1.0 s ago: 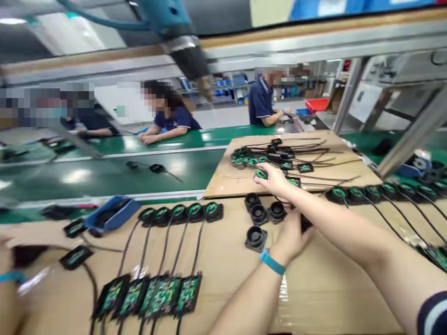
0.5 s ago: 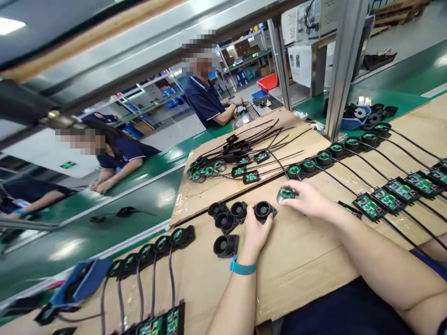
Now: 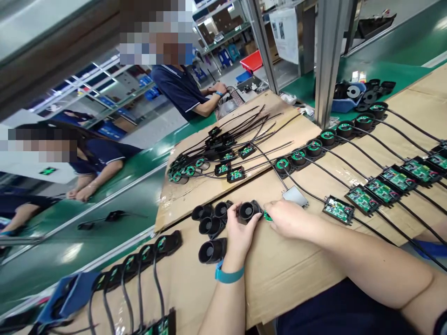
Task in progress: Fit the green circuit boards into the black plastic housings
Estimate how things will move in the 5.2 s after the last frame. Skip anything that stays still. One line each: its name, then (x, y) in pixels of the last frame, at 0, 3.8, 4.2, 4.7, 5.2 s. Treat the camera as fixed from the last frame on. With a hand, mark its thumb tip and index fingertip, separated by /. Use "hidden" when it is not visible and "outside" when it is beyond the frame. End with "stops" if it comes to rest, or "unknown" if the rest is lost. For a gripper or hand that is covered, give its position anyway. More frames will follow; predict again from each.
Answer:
round green circuit board with cabled module: (267, 216) (262, 217) (263, 216) (259, 213) (257, 206)
right hand: (269, 219)/(265, 212) (258, 227)/(262, 212) (262, 222)/(263, 214) (261, 219)/(261, 211) (251, 216)/(249, 197)

